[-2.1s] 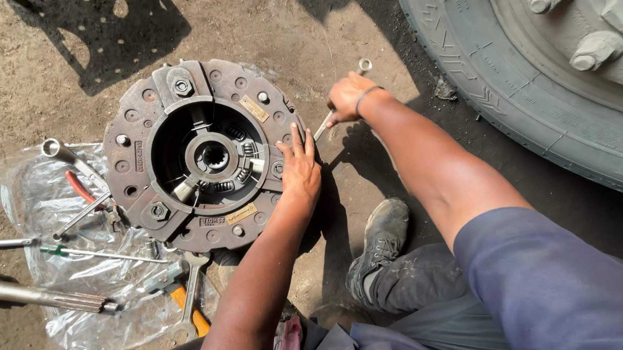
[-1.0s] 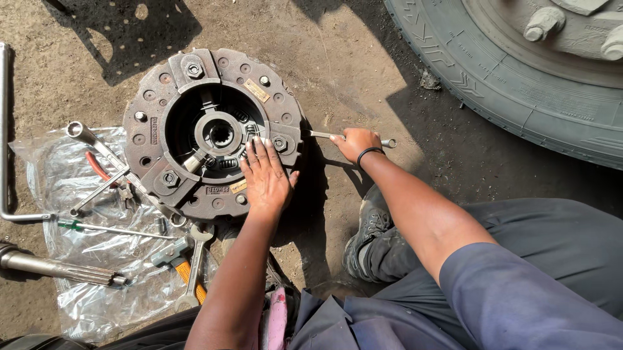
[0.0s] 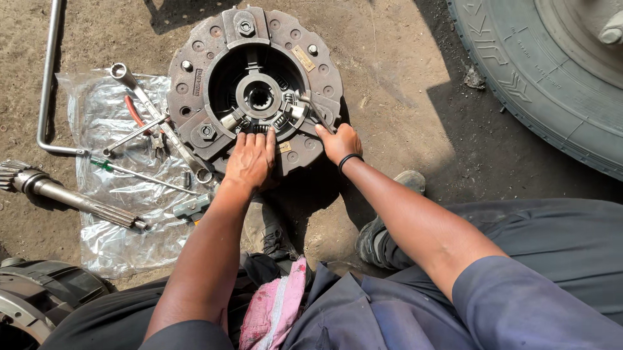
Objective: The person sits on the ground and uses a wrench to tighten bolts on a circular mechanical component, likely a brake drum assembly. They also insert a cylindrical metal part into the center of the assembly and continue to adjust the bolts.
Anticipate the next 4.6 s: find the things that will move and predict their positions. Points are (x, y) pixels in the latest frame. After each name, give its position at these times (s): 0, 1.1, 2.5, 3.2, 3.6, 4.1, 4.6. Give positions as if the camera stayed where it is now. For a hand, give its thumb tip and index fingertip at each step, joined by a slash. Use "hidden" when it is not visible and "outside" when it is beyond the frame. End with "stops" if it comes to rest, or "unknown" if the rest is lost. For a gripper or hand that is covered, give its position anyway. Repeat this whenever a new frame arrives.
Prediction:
long double-ended ring wrench: (329, 129) (352, 93) (370, 159) (376, 150) (379, 149) (379, 149) (387, 138)
left hand: (263, 152)/(269, 125) (320, 161)/(283, 116) (334, 144)/(329, 143) (332, 149)/(328, 144) (335, 146)/(330, 141) (333, 144)/(330, 137) (336, 141)/(330, 133)
right hand: (316, 127)/(336, 137) (352, 89)/(355, 108) (320, 233)/(322, 234) (387, 201)/(388, 198) (344, 250)/(349, 246) (349, 233)/(356, 229) (355, 144)/(366, 144)

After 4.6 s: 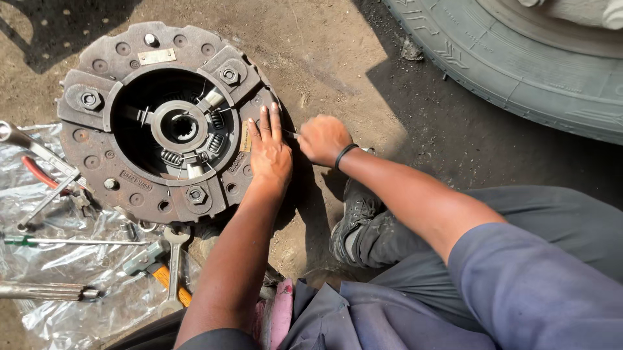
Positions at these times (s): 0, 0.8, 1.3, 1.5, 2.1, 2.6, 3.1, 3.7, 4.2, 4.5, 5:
long double-ended ring wrench: (329, 143) (316, 161) (310, 164) (321, 156) (321, 156) (321, 156) (331, 134) (308, 189) (338, 127) (317, 163) (338, 128)
left hand: (281, 150)/(274, 142) (287, 143)/(280, 127) (281, 147)/(272, 131) (278, 146)/(271, 140) (280, 146)/(275, 140) (279, 147)/(272, 143) (279, 146)/(274, 140) (282, 148)/(275, 143) (282, 144)/(277, 133) (287, 143)/(280, 132) (272, 157)/(268, 130)
right hand: (303, 148)/(314, 145) (299, 146)/(303, 153) (299, 153)/(305, 153) (277, 243)/(274, 243) (313, 240)/(317, 236) (322, 215)/(328, 206) (300, 137)/(310, 131) (293, 149)/(294, 167) (302, 127)/(316, 131) (298, 142)/(306, 159) (299, 125)/(313, 128)

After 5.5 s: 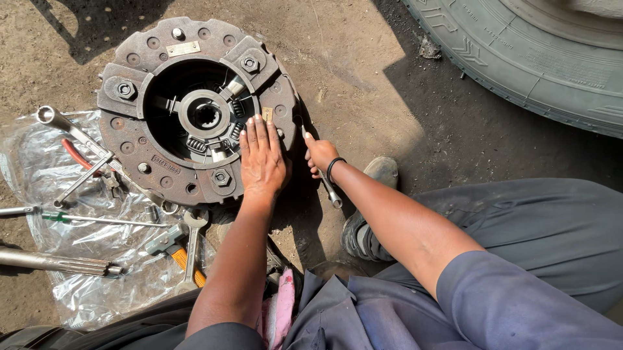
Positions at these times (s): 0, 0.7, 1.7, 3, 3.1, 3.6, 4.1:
long double-ended ring wrench: (319, 165) (316, 146) (314, 158) (293, 124) (295, 110) (332, 162) (330, 181)
left hand: (275, 148)/(267, 120) (274, 151)/(265, 120) (282, 155)/(265, 121) (275, 181)/(235, 145) (286, 170)/(244, 138) (295, 147)/(262, 118) (300, 151)/(294, 144)
right hand: (308, 134)/(310, 158) (307, 131)/(316, 145) (307, 132)/(312, 146) (287, 113)/(298, 111) (289, 101)/(301, 99) (327, 136)/(329, 151) (314, 154)/(316, 165)

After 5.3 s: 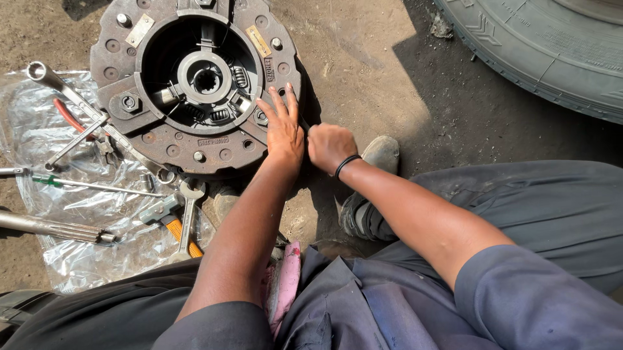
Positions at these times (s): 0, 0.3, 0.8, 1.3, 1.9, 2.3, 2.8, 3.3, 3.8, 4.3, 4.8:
long double-ended ring wrench: (323, 148) (328, 145) (328, 145) (328, 145) (328, 145) (333, 125) (346, 134) (338, 142) (346, 126) stops
left hand: (295, 132)/(285, 117) (295, 132)/(283, 123) (293, 131)/(282, 117) (297, 132)/(287, 110) (296, 131)/(289, 105) (299, 127)/(289, 102) (300, 124)/(288, 109) (300, 123)/(288, 105) (298, 121)/(286, 99) stops
right hand: (308, 147)/(316, 151) (300, 228)/(304, 225) (313, 220)/(316, 218) (305, 232)/(303, 230) (318, 227)/(323, 224) (328, 156)/(337, 151) (327, 123)/(336, 140) (317, 126)/(324, 145) (284, 206)/(287, 205) (322, 197)/(329, 193) (342, 147)/(353, 148)

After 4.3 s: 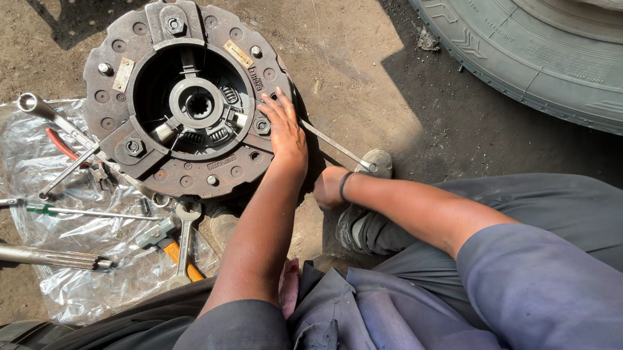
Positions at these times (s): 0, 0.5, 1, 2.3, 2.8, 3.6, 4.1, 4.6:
long double-ended ring wrench: (337, 146) (337, 146) (359, 139) (313, 191) (329, 168) (289, 207) (283, 205) (268, 188)
left hand: (295, 132)/(281, 109) (295, 133)/(281, 113) (294, 138)/(296, 112) (266, 157)/(255, 124) (266, 157)/(255, 124) (265, 158)/(255, 124) (242, 186)/(216, 134) (243, 193)/(213, 148)
right hand: (321, 205)/(328, 202) (339, 156)/(350, 156) (323, 119)/(330, 122) (305, 138)/(311, 153) (315, 129)/(329, 134) (297, 154)/(297, 161) (283, 133)/(295, 140) (272, 142)/(278, 151)

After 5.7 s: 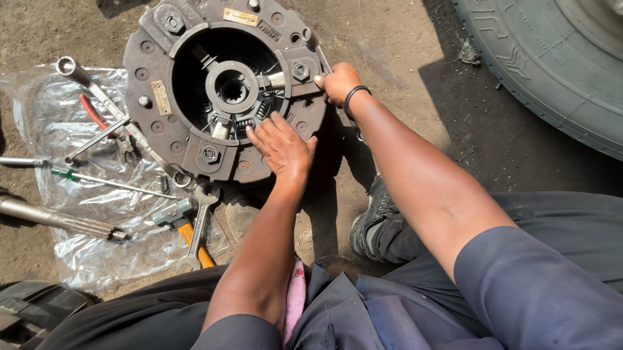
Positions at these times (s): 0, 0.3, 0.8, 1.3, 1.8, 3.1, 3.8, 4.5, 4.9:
long double-ended ring wrench: (336, 86) (349, 120) (360, 155) (352, 173) (348, 167) (360, 164) stops
left hand: (313, 140)/(270, 113) (317, 130)/(273, 105) (312, 142)/(320, 121) (316, 144)/(317, 126) (314, 146)/(302, 133) (311, 151)/(302, 144) (313, 153)/(303, 142) (316, 153)/(302, 141) (316, 160)/(300, 148)
right hand: (317, 78)/(324, 87) (340, 103)/(340, 122) (342, 143)/(346, 155) (332, 146)/(335, 161) (335, 158)/(338, 161) (333, 225)/(337, 223) (329, 198)/(330, 193) (332, 190)/(336, 187) (331, 192)/(337, 188)

